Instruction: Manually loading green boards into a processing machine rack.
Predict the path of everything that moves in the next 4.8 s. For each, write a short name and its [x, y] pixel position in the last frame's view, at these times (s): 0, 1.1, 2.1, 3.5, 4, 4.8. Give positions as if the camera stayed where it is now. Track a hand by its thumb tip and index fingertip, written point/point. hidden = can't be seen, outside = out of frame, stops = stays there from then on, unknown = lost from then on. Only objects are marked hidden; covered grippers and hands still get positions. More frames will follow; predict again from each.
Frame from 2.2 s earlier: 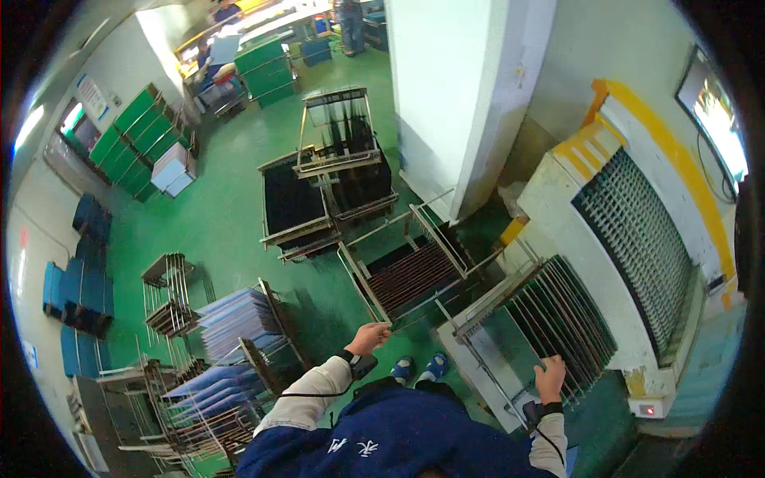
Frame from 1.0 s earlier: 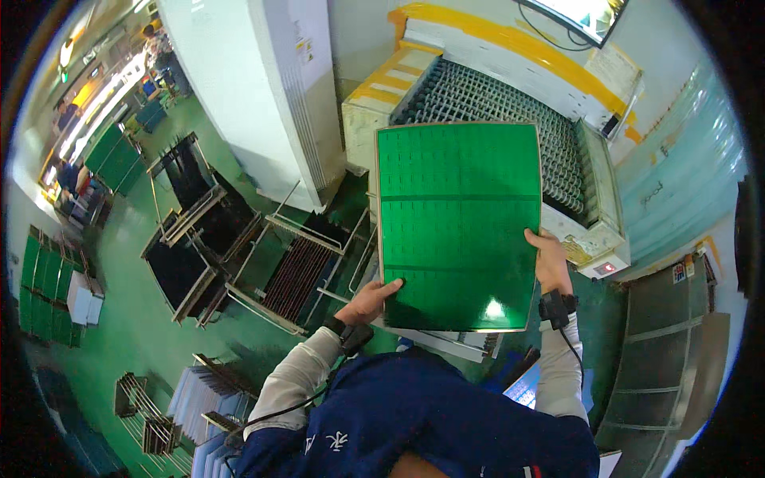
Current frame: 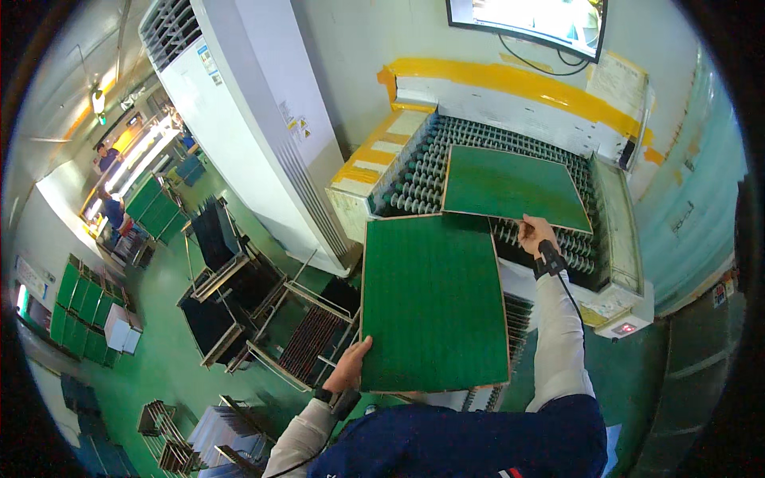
green circuit board: [514, 186] [511, 153] stops
green circuit board: [433, 304] [493, 237] [503, 211] [368, 271] stops
left hand: [369, 339]/[380, 344] [459, 316]/[475, 318] [336, 366]/[343, 367] [327, 409]/[331, 411] [317, 423]/[321, 422] [304, 427]/[310, 427]
right hand: [526, 215]/[527, 218] [495, 250]/[496, 233] [507, 248]/[509, 218] [449, 356]/[447, 333] [448, 363]/[448, 339] [456, 343]/[464, 334]

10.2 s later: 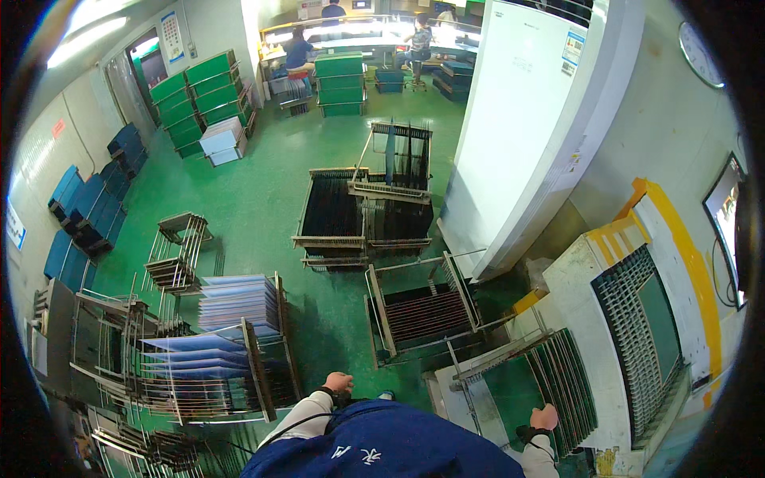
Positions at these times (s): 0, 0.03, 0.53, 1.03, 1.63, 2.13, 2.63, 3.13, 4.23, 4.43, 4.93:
green circuit board: [513, 396] [513, 396] [513, 396] [513, 396] [513, 396] [513, 396] [513, 396] [527, 392] [645, 354] [649, 348] [652, 340]
left hand: [352, 377]/[351, 379] [352, 377]/[351, 379] [351, 378]/[351, 380] [351, 378]/[350, 380] [354, 375]/[356, 379] [361, 379]/[360, 382] [364, 383]/[365, 387] [365, 384]/[367, 388] [386, 394]/[386, 394] [380, 393]/[381, 394] [392, 393]/[390, 394]
right hand: [537, 412]/[546, 408] [537, 412]/[546, 408] [537, 412]/[545, 410] [537, 412]/[544, 410] [538, 412]/[546, 408] [538, 412]/[544, 411] [534, 411]/[541, 410] [545, 409]/[551, 409] [634, 382]/[635, 382] [635, 373]/[633, 370] [627, 362]/[631, 356]

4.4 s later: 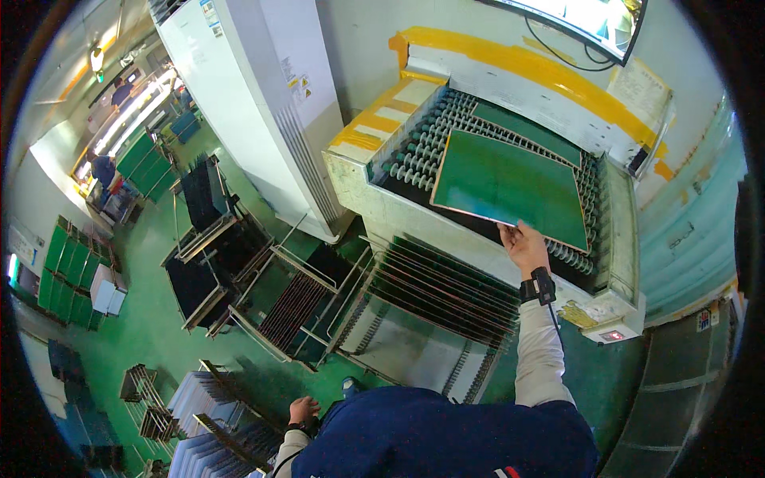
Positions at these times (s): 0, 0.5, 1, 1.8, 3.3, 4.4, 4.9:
green circuit board: [510, 188] [504, 177] [512, 172] [520, 147] stops
green circuit board: hidden hidden hidden [421, 320] [421, 320] [419, 315] [439, 312]
left hand: [307, 398]/[311, 397] [311, 393]/[314, 393] [312, 398]/[315, 399] [316, 399]/[320, 399] [320, 388]/[323, 391] [305, 378]/[309, 382] [306, 381]/[310, 384]
right hand: [520, 221]/[514, 220] [496, 218]/[498, 208] [497, 211]/[503, 195] [425, 326]/[423, 312] [424, 336]/[424, 320] [434, 323]/[439, 316] [468, 312]/[477, 298]

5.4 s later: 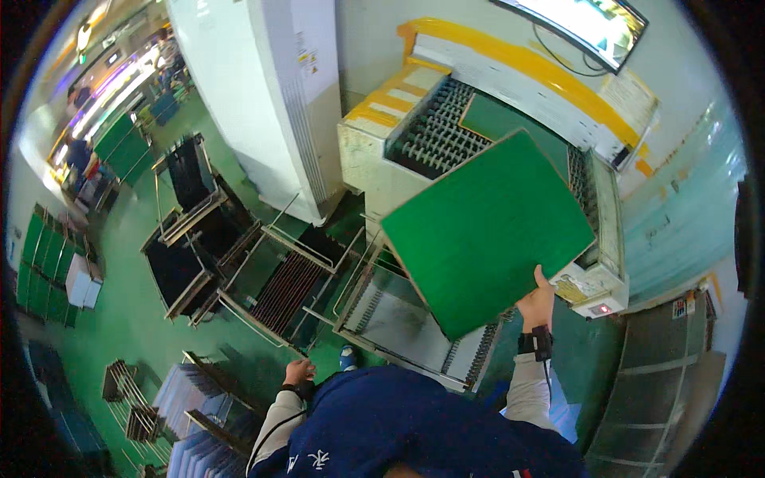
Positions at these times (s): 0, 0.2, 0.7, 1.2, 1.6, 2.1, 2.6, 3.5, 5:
green circuit board: [488, 233] [505, 220] [497, 202] [499, 190] [501, 189] [502, 185] [514, 143] stops
left hand: [308, 360]/[310, 362] [309, 363]/[309, 363] [311, 362]/[312, 362] [311, 364]/[314, 365] [311, 365]/[314, 368] [318, 372]/[316, 369] [316, 369]/[317, 371] [311, 369]/[315, 370] [308, 372]/[311, 374]
right hand: [540, 266]/[532, 260] [539, 264]/[536, 260] [510, 247]/[499, 253] [513, 229]/[503, 235] [513, 228]/[504, 233] [513, 225]/[501, 230] [446, 295]/[448, 289] [441, 300]/[448, 297] [442, 301]/[450, 297]

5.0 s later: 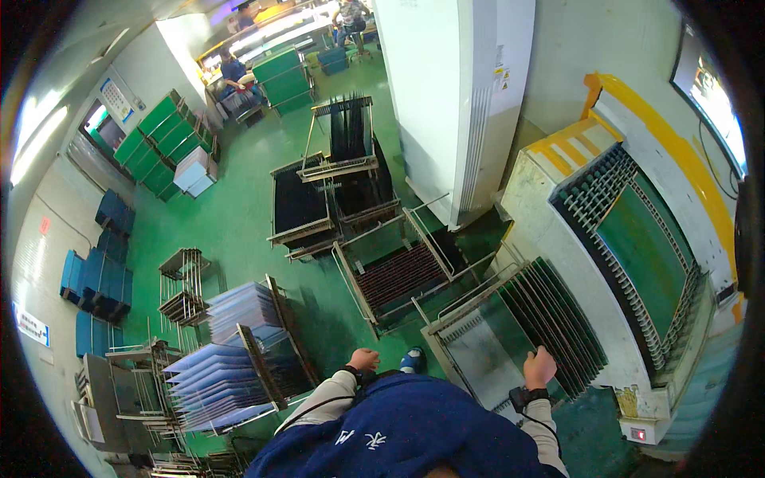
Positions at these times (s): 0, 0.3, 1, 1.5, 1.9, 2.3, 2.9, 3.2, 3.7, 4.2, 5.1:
green circuit board: [509, 336] [509, 336] [515, 337] [564, 329] [595, 314] [604, 309] [590, 295] [599, 298] [619, 303] [623, 299] [626, 292]
left hand: [378, 353]/[377, 355] [378, 354]/[377, 358] [379, 358]/[379, 361] [391, 355]/[392, 358] [397, 352]/[396, 355] [402, 348]/[401, 353] [393, 353]/[394, 355] [392, 349]/[393, 353] [392, 349]/[392, 351] [389, 349]/[391, 351] [397, 354]/[395, 359]
right hand: [531, 355]/[539, 355] [531, 356]/[539, 354] [541, 356]/[546, 355] [602, 361]/[608, 354] [607, 361]/[597, 356] [606, 358]/[600, 355] [580, 347]/[575, 346] [586, 346]/[584, 345] [599, 345]/[596, 344] [603, 338]/[599, 337] [614, 328]/[603, 324]

